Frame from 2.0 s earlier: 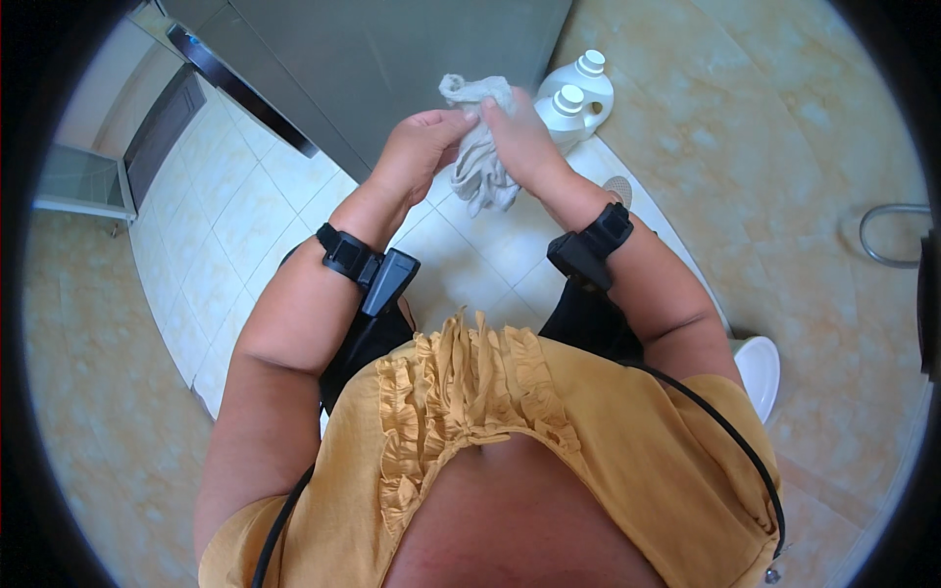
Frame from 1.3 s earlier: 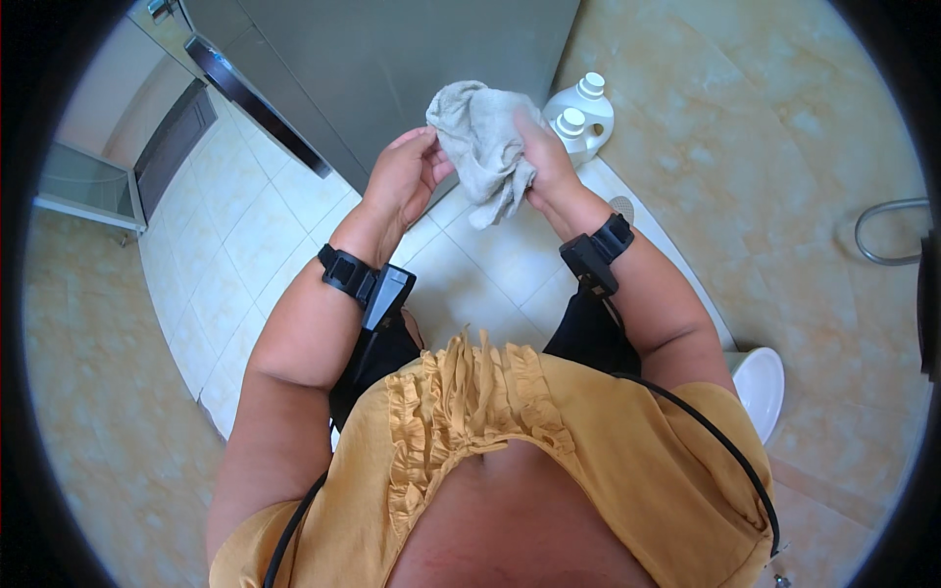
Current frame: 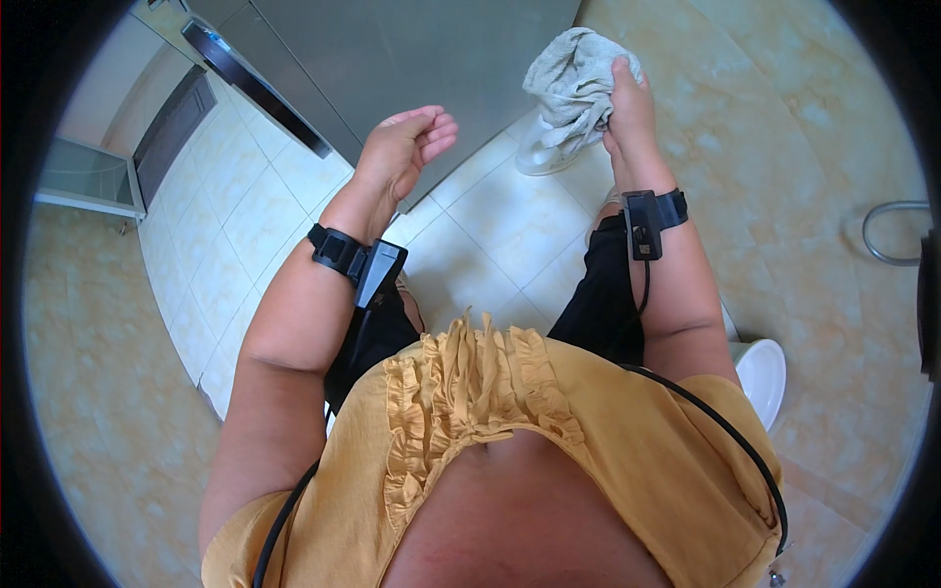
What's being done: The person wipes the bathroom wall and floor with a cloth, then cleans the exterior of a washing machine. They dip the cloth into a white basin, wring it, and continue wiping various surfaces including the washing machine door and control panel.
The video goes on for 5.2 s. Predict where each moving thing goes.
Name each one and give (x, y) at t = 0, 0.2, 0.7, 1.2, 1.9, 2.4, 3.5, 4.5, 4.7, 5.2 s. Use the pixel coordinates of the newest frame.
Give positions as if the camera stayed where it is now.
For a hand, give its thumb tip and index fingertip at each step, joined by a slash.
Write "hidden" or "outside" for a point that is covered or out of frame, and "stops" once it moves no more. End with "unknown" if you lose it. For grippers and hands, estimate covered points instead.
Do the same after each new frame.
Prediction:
light grey cloth: (575, 85) (565, 91) (533, 107) (525, 110) (545, 105) (529, 109) (491, 130) (454, 126) (501, 106) (594, 77)
left hand: (425, 109)/(440, 112) (421, 99)/(443, 107) (435, 90)/(458, 114) (448, 113)/(454, 118) (424, 104)/(433, 116) (446, 90)/(468, 112) (495, 159)/(514, 116) (436, 50)/(457, 53) (456, 57)/(470, 63) (398, 8)/(479, 36)
right hand: (618, 55)/(602, 52) (607, 57)/(591, 54) (568, 61)/(546, 60) (562, 65)/(543, 62) (582, 63)/(559, 62) (561, 62)/(535, 59) (504, 75)/(464, 97) (500, 59)/(484, 28) (481, 74)/(489, 25) (593, 44)/(589, 24)

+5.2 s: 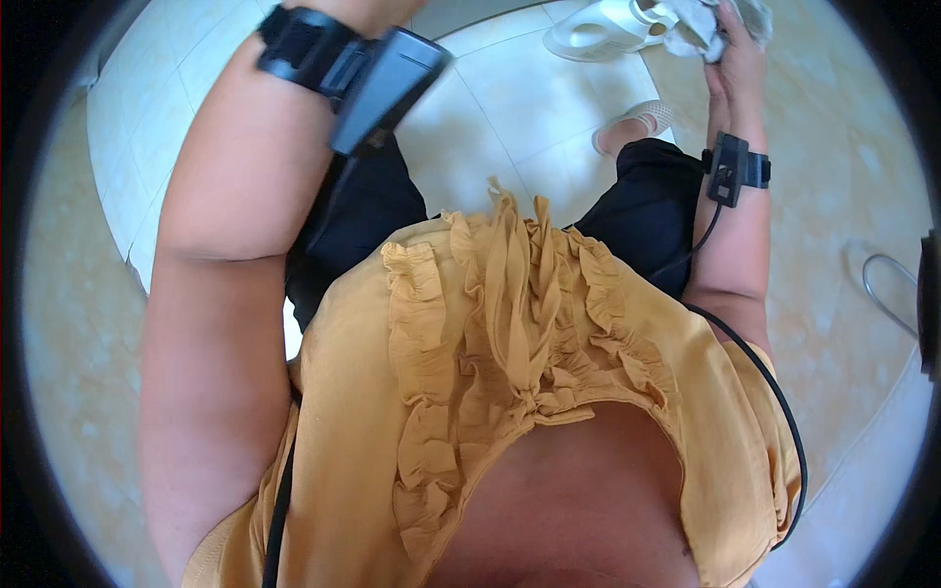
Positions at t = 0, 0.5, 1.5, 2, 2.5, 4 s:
light grey cloth: (706, 25) outside hidden hidden hidden hidden
right hand: (727, 2)/outside outside unknown

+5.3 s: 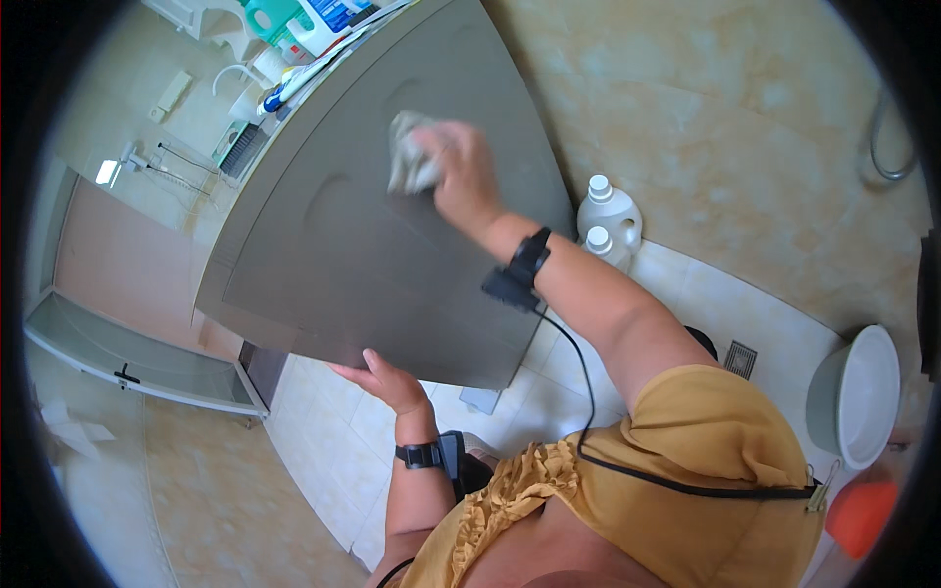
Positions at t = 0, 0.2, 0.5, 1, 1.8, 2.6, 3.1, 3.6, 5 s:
light grey cloth: (413, 153) (479, 66) (486, 80) (437, 362) (445, 144) (509, 231) (539, 172) (564, 236) (427, 303)
left hand: (368, 350)/(327, 350) (366, 352)/(327, 351) (365, 355)/(330, 355) (348, 356)/(322, 340) (363, 364)/(325, 360) (352, 362)/(323, 360) (353, 379)/(328, 367) (354, 374)/(330, 365) (344, 370)/(325, 362)
right hand: (435, 165)/(415, 144) (492, 88)/(485, 59) (492, 95)/(498, 64) (450, 365)/(421, 367) (458, 165)/(454, 134) (500, 249)/(525, 222) (533, 191)/(549, 167) (553, 248)/(574, 235) (436, 316)/(429, 306)

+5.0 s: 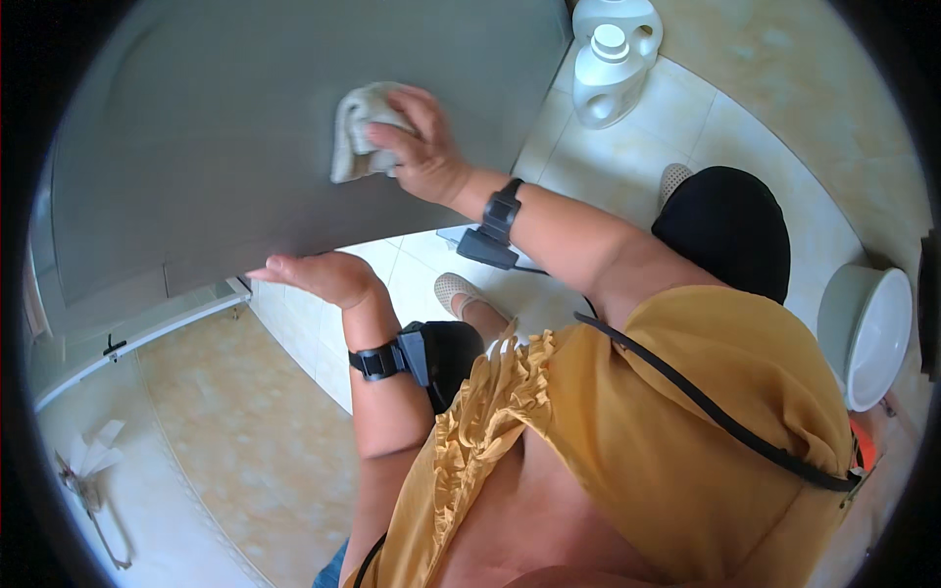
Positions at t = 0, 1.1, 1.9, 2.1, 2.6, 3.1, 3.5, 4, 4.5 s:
light grey cloth: (365, 129) outside (530, 88) outside outside (568, 24) (551, 112) (452, 236) (395, 229)
left hand: (261, 261)/(246, 251) (281, 254)/(250, 245) (305, 257)/(264, 258) (314, 262)/(272, 257) (321, 275)/(282, 269) (320, 268)/(284, 264) (329, 257)/(281, 256) (331, 229)/(282, 210) (347, 257)/(264, 250)
right hand: (383, 144)/(365, 133) (383, 22)/outside (527, 82)/(548, 74) (493, 6)/outside outside (558, 33)/(575, 21) (539, 126)/(542, 124) (439, 229)/(438, 245) (339, 212)/(339, 215)

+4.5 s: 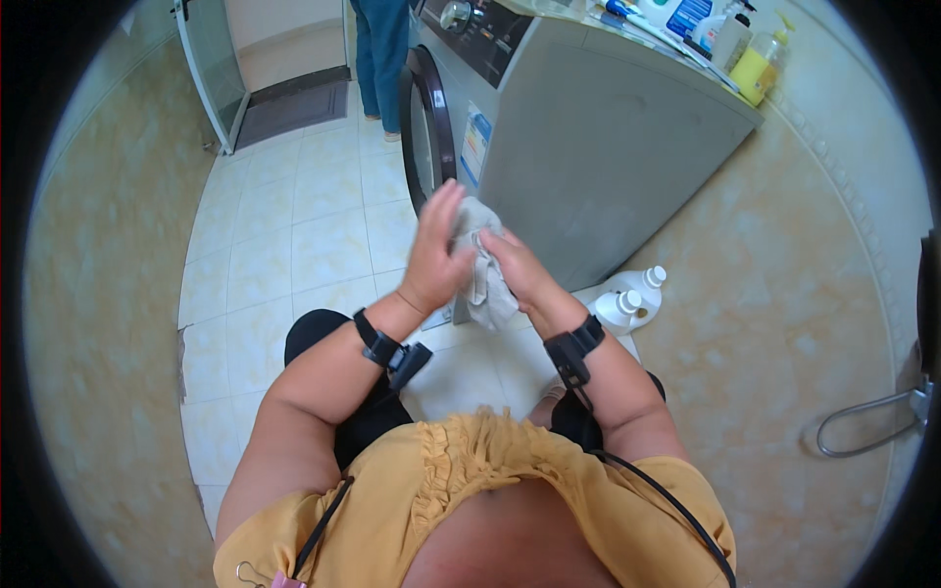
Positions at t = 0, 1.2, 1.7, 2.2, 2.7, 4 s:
light grey cloth: (484, 265) (461, 78) (482, 157) (490, 111) (454, 66) (485, 125)
left hand: (475, 246)/(461, 188) (450, 50)/(454, 54) (477, 129)/(474, 106) (482, 91)/(488, 59) (448, 20)/(450, 0) (478, 77)/(462, 56)
right hand: (485, 227)/(466, 224) (562, 188)/(538, 185) (547, 186)/(523, 185) (563, 198)/(540, 196) (569, 203)/(546, 201) unknown

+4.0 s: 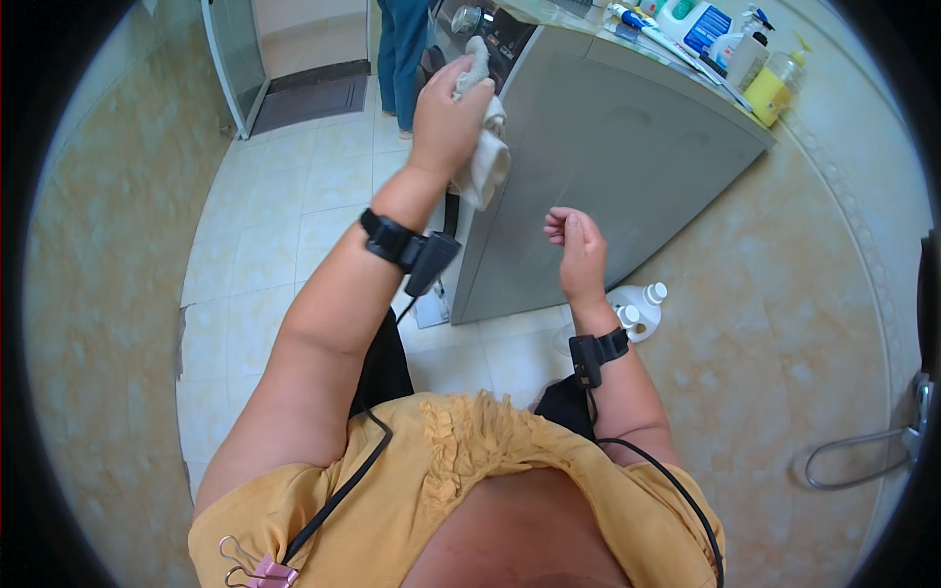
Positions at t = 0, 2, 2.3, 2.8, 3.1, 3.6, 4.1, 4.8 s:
light grey cloth: (484, 129) (460, 299) (460, 299) (468, 322) (473, 327) (448, 289) (425, 298) (515, 304)
left hand: (478, 83)/(466, 62) (458, 274)/(465, 276) (449, 269)/(454, 279) (460, 292)/(462, 302) (478, 305)/(483, 315) (473, 285)/(472, 294) (448, 290)/(443, 300) (499, 311)/(496, 304)

